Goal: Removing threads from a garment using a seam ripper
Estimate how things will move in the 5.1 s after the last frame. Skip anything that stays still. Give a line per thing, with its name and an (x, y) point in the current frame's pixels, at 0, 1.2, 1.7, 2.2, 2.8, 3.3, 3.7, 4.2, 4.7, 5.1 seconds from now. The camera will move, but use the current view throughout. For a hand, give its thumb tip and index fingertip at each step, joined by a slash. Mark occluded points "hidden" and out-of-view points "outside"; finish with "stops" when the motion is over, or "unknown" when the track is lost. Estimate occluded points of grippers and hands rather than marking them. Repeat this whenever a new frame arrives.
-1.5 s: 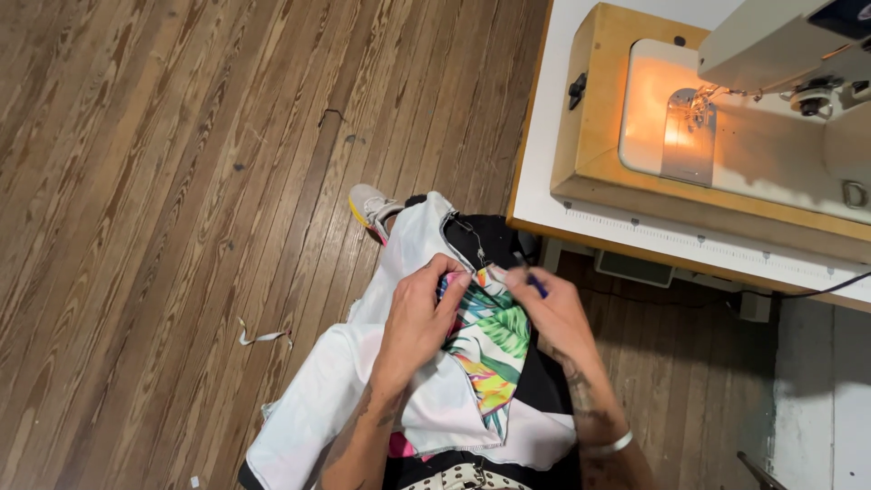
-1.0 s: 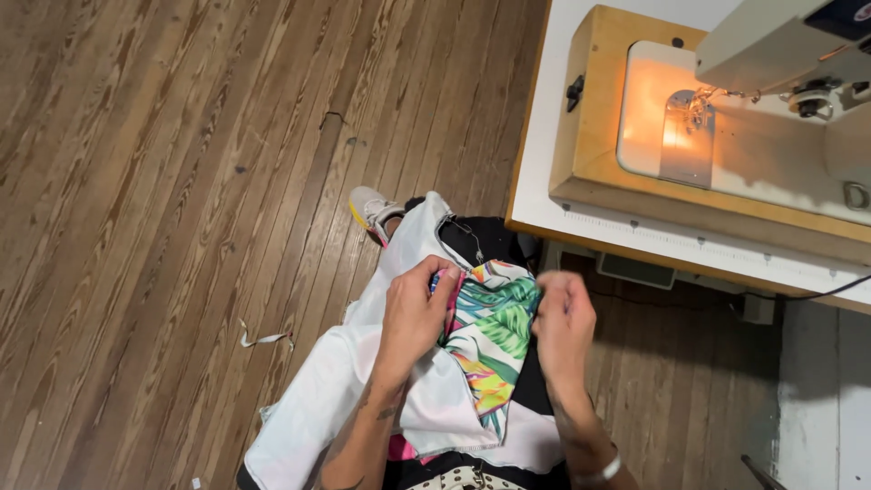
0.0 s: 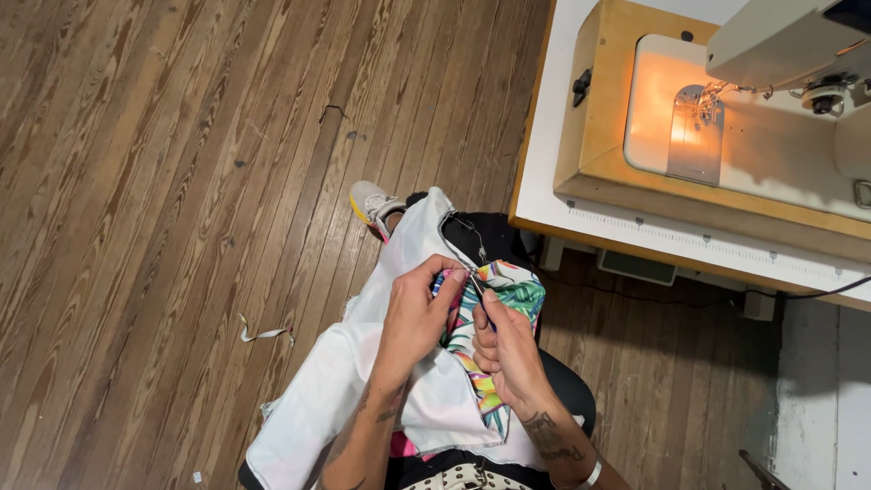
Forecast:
blue-handled thread snips: (482, 298) (479, 298) (479, 293) (545, 275) (583, 284) (490, 306) (486, 304) stops
left hand: (462, 270)/(465, 282) (456, 270)/(458, 282) (456, 274)/(464, 282) (440, 267)/(447, 279) (472, 282)/(458, 277) (464, 270)/(463, 281) (464, 265)/(467, 275) (465, 267)/(469, 272) (466, 269)/(471, 272) (459, 263)/(462, 273)
right hand: (487, 289)/(483, 326) (482, 288)/(480, 324) (483, 289)/(478, 322) (502, 280)/(514, 289) (603, 281)/(562, 300) (489, 288)/(483, 318) (487, 283)/(478, 311) stops

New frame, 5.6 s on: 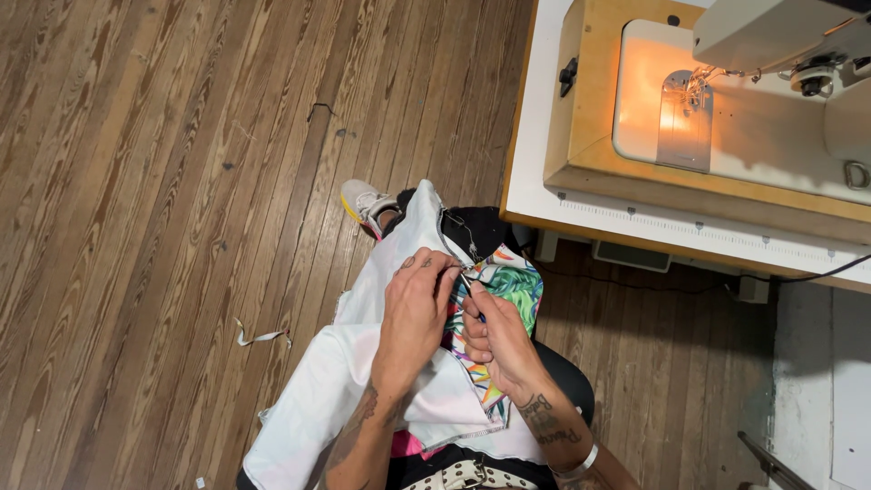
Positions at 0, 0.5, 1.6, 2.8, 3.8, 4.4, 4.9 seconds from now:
blue-handled thread snips: (474, 297) (477, 299) (477, 304) (466, 300) (462, 301) (454, 294) (514, 289)
left hand: (455, 267)/(458, 273) (449, 265)/(458, 269) (449, 264)/(456, 271) (440, 267)/(446, 272) (423, 268)/(431, 270) (428, 268)/(434, 271) (423, 263)/(429, 265)
right hand: (474, 282)/(470, 311) (476, 280)/(471, 311) (476, 284)/(470, 316) (466, 283)/(461, 314) (461, 283)/(461, 317) (454, 283)/(455, 316) (520, 289)/(503, 303)

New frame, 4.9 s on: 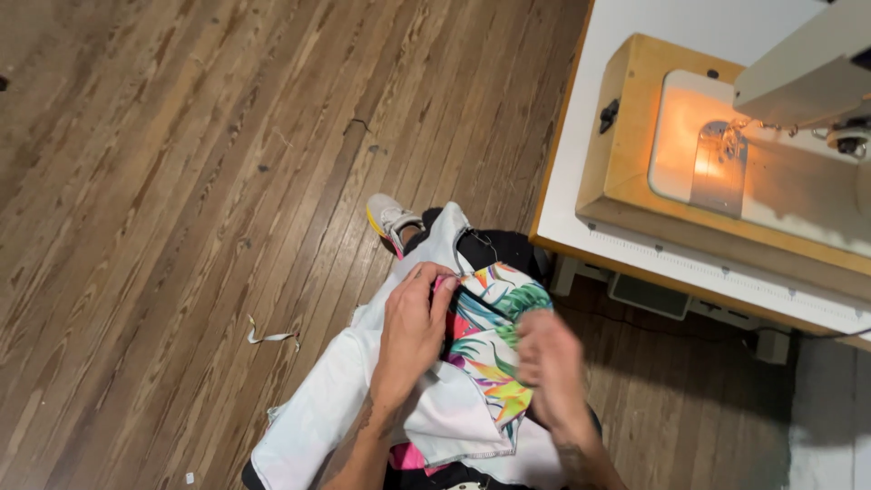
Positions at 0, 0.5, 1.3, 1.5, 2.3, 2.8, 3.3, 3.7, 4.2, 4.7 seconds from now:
white and tropical print garment: (438, 374) (439, 379) (446, 376) (447, 376) (405, 363) stops
blue-handled thread snips: (534, 313) (593, 315) (505, 325) (502, 323) (491, 321) (487, 301) (499, 329) (493, 332) stops
left hand: (451, 275)/(456, 279) (453, 279)/(453, 295) (481, 286)/(478, 289) (475, 286)/(472, 287) (469, 301)/(481, 289) (468, 292)/(478, 290) (475, 297)/(481, 298) (468, 297)/(475, 301) (467, 303)/(474, 303) (468, 305)/(476, 303)
right hand: (541, 314)/(521, 326) (568, 315)/(565, 316) (511, 307)/(496, 341) (509, 306)/(494, 339) (499, 304)/(486, 338) (492, 302)/(491, 335) (506, 314)/(497, 351) (499, 315)/(491, 354) (495, 313)/(488, 352) (492, 307)/(484, 342)

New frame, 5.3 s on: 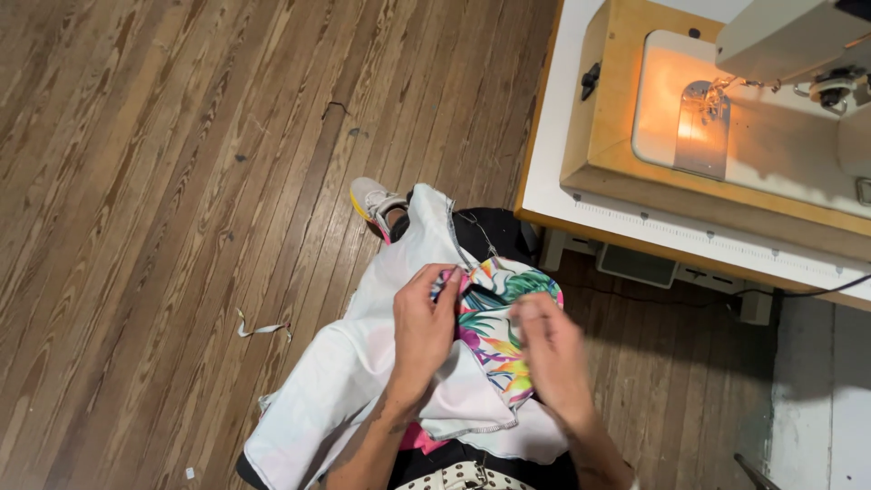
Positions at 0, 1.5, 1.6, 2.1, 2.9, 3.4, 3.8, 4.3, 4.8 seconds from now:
white and tropical print garment: (449, 365) (397, 347) (396, 348) (453, 371) (452, 367) (391, 347) stops
blue-handled thread snips: hidden (495, 303) (500, 312) (566, 273) (515, 311) (485, 303) stops
right hand: (528, 307)/(509, 317) (497, 291)/(490, 320) (502, 291)/(491, 322) (544, 260)/(545, 268) (524, 286)/(500, 319) (492, 285)/(478, 314) stops

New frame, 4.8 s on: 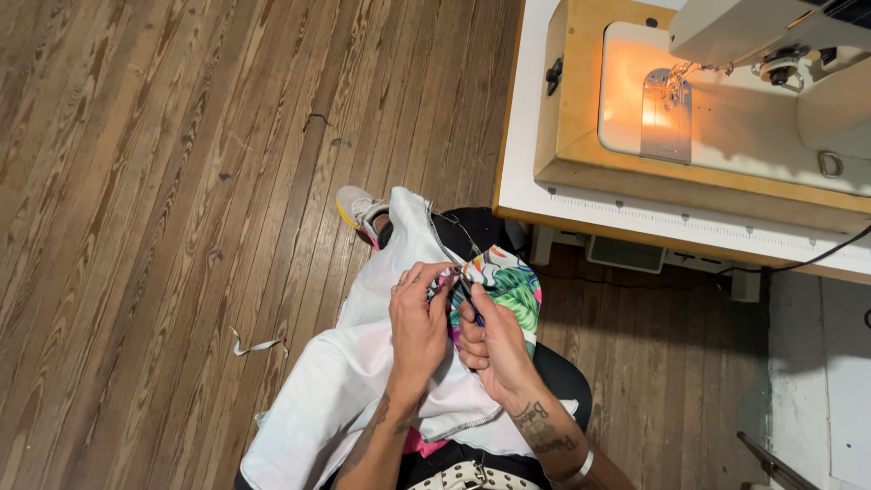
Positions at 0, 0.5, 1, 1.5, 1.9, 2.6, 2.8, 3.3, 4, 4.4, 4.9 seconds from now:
white and tropical print garment: (381, 351) (382, 352) (381, 353) (379, 355) (379, 354) (438, 366) (430, 362) stops
blue-handled thread snips: (474, 302) (475, 303) (475, 305) (468, 300) (465, 290) (495, 280) (494, 279) (478, 312) (463, 302) (460, 295) (457, 295)
left hand: (448, 278)/(459, 269) (451, 280)/(463, 274) (443, 276)/(448, 279) (445, 276)/(451, 279) (443, 283)/(454, 277) (446, 269)/(444, 276) (432, 259)/(431, 271) (450, 274)/(435, 246) (441, 273)/(449, 283) stops
right hand: (476, 284)/(466, 314) (475, 285)/(468, 314) (478, 289)/(474, 321) (472, 289)/(468, 322) (471, 290)/(472, 322) (471, 278)/(478, 269) (477, 277)/(482, 279) (481, 285)/(461, 312) stops

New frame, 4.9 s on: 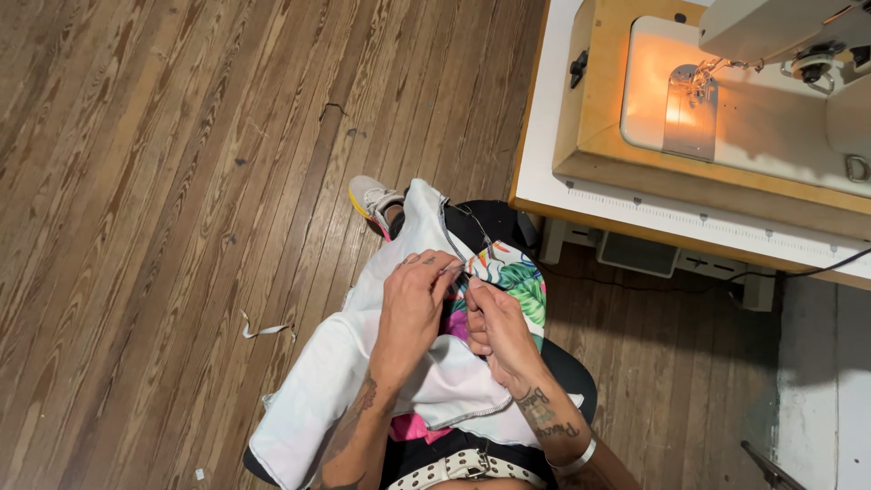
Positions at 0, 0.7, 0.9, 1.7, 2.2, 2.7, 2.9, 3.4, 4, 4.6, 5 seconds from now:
blue-handled thread snips: (470, 286) (470, 288) (470, 287) (473, 279) (472, 277) (477, 283) (474, 280) (474, 282) (473, 281) (554, 266) (568, 264)
left hand: (459, 263)/(459, 278) (447, 262)/(458, 275) (449, 262)/(460, 275) (450, 265)/(460, 280) (452, 270)/(459, 283) (450, 266)/(455, 284) (449, 267)/(460, 274) (454, 266)/(464, 270) (452, 267)/(462, 275) (446, 265)/(453, 275) (433, 250)/(438, 265)
right hand: (473, 280)/(471, 305) (475, 278)/(467, 304) (475, 278)/(468, 305) (480, 278)/(471, 306) (476, 278)/(473, 307) (481, 278)/(477, 306) (480, 279)/(474, 307) (479, 279)/(473, 306) (479, 281)/(477, 308) (524, 255)/(532, 264) (546, 252)/(546, 259)

